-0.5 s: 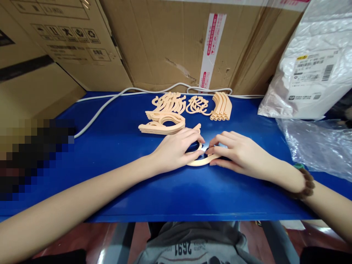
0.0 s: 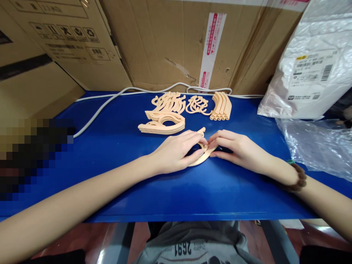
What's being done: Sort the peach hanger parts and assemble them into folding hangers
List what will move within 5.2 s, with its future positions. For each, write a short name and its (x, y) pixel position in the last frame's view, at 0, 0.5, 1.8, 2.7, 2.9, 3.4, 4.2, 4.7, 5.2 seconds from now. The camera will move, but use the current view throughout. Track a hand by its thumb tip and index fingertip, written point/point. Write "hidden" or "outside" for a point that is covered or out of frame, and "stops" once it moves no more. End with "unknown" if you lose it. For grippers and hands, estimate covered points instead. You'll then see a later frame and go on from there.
peach folding hanger: (200, 153) (199, 152) (204, 140) (164, 120) stops
left hand: (204, 151)/(207, 148) (189, 145)/(207, 143) (201, 151)/(207, 118) (161, 127)/(168, 103) (160, 127)/(167, 104) (162, 127)/(168, 105) (158, 131)/(164, 102) (161, 130)/(167, 99) (200, 159)/(208, 140)
right hand: (213, 155)/(209, 153) (218, 148)/(214, 141) (230, 123)/(226, 124) (212, 149)/(205, 141) (212, 149)/(205, 141) (212, 149)/(204, 141) (212, 149)/(204, 141) (212, 149)/(204, 141) (218, 143)/(210, 138)

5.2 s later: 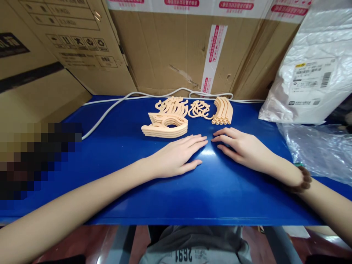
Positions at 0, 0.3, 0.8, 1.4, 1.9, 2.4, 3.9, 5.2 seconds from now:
curved peach hanger arm: hidden hidden hidden (228, 109) (236, 105) (208, 157) (217, 160) (220, 165)
curved peach hanger arm: hidden hidden hidden (230, 109) (238, 103) (209, 152) (217, 155) (217, 155)
peach hanger hook: hidden hidden hidden hidden hidden hidden (201, 110) (217, 127)
left hand: (202, 163)/(210, 144) (201, 162)/(206, 145) (201, 162)/(205, 145) (201, 162)/(205, 145) (201, 161)/(205, 144) (203, 161)/(201, 149) (208, 148)/(201, 143) (201, 162)/(197, 159)
right hand: (219, 147)/(211, 142) (219, 146)/(212, 142) (219, 106)/(220, 103) (224, 106)/(229, 100) (233, 101)/(232, 98) (215, 161)/(204, 151) (199, 101)/(198, 104) (206, 136)/(206, 138)

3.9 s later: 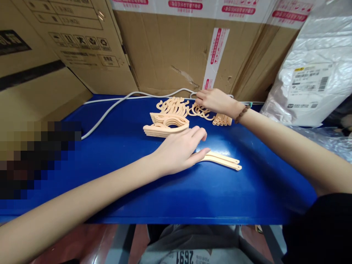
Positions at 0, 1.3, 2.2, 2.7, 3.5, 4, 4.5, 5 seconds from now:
curved peach hanger arm: (218, 161) (221, 165) (187, 149) (190, 149) (192, 146) (192, 149) (189, 148) (188, 148)
peach hanger hook: (202, 111) (218, 129) (214, 130) (215, 129) (215, 126) (214, 127) stops
left hand: (209, 148)/(203, 144) (202, 162)/(198, 160) (202, 126)/(199, 139) (203, 148)/(190, 153) (202, 147)/(200, 147) (203, 149)/(204, 146) stops
right hand: (200, 102)/(199, 105) (207, 137)/(207, 139) (208, 139)/(204, 123) (210, 137)/(205, 121) (214, 134)/(207, 114) (213, 136)/(207, 117) (213, 138)/(208, 119) (212, 138)/(209, 119)

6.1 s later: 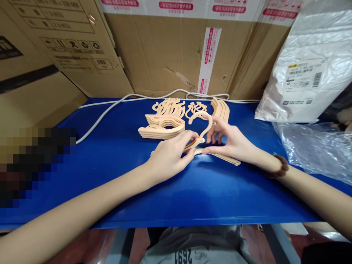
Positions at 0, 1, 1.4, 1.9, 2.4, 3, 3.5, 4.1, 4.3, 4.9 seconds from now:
curved peach hanger arm: (180, 150) (184, 160) (181, 160) (180, 163) (181, 164) (183, 162) (186, 163) (172, 154) stops
curved peach hanger arm: (218, 155) (227, 147) (222, 143) (224, 144) (224, 146) (225, 151) (225, 153) (221, 146) (218, 147) (217, 135)
peach hanger hook: (206, 124) (202, 129) (200, 131) (200, 134) (200, 133) (198, 135) (202, 137) (209, 137) stops
left hand: (195, 148)/(198, 141) (201, 143)/(204, 146) (200, 144)/(202, 146) (200, 148)/(202, 150) (200, 149)/(201, 152) (200, 149)/(202, 154) (200, 151)/(202, 160) (200, 156)/(198, 151) stops
right hand: (203, 153)/(200, 123) (208, 152)/(212, 153) (207, 153)/(206, 150) (207, 154)/(207, 151) (208, 156)/(207, 153) (206, 157)/(212, 158) (205, 159)/(210, 159) (209, 152)/(215, 151) (218, 141)/(222, 143) (212, 149)/(209, 143)

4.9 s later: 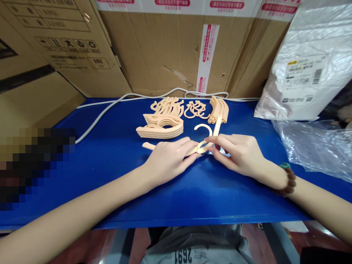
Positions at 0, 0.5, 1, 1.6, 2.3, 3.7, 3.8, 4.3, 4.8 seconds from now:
curved peach hanger arm: (169, 152) (170, 152) (205, 155) (208, 152) stops
curved peach hanger arm: (216, 133) (212, 133) (209, 127) (209, 133) (212, 134) (217, 125) (217, 125) (217, 123) (216, 126)
peach hanger hook: (207, 133) (206, 133) (209, 137) (209, 141) hidden (216, 133) (216, 133) (216, 132) (214, 134)
small peach hanger end piece: hidden hidden hidden hidden (161, 104) (189, 154) (188, 154) (190, 149) (188, 151)
left hand: (198, 153)/(198, 148) (199, 155)/(198, 149) (201, 157)/(200, 152) (194, 153)/(201, 150) (169, 101)/(158, 100) (195, 155)/(191, 159) (194, 155)/(190, 159) (192, 151)/(188, 158) (193, 157)/(184, 153)
right hand: (211, 148)/(207, 142) (208, 148)/(206, 144) (221, 139)/(218, 140) (222, 138)/(219, 140) (203, 157)/(206, 154) (207, 154)/(207, 151) (207, 155)/(207, 152) (207, 154)/(206, 150) (205, 155)/(204, 151)

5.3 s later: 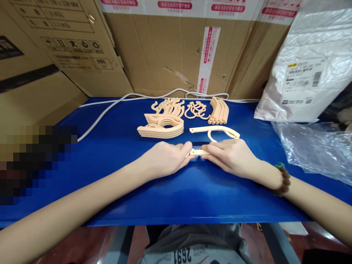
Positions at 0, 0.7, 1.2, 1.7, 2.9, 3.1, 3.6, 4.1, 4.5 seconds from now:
curved peach hanger arm: (207, 153) (208, 154) (208, 155) (207, 155) (208, 156) (207, 155) (209, 153) (212, 160) (214, 165)
curved peach hanger arm: (215, 128) (213, 131) (213, 130) (215, 129) (213, 131) (214, 131) (209, 136) (208, 129) (213, 124)
small peach hanger end piece: (189, 153) (189, 155) (190, 155) (189, 154) (189, 156) (188, 155) (185, 156) (188, 167) (187, 150)
left hand: (192, 156)/(184, 153) (192, 156)/(182, 155) (192, 158)/(184, 157) (192, 155)/(183, 156) (193, 158)/(184, 160) (191, 156)/(185, 156) (190, 156)/(189, 152) (187, 171)/(193, 168) (189, 164)/(198, 167)
right hand: (204, 156)/(204, 152) (205, 158)/(203, 154) (205, 158)/(202, 154) (204, 158)/(204, 154) (204, 159)/(200, 155) (204, 159)/(201, 152) (216, 138)/(217, 139) (215, 139)/(210, 136) (222, 134)/(214, 131)

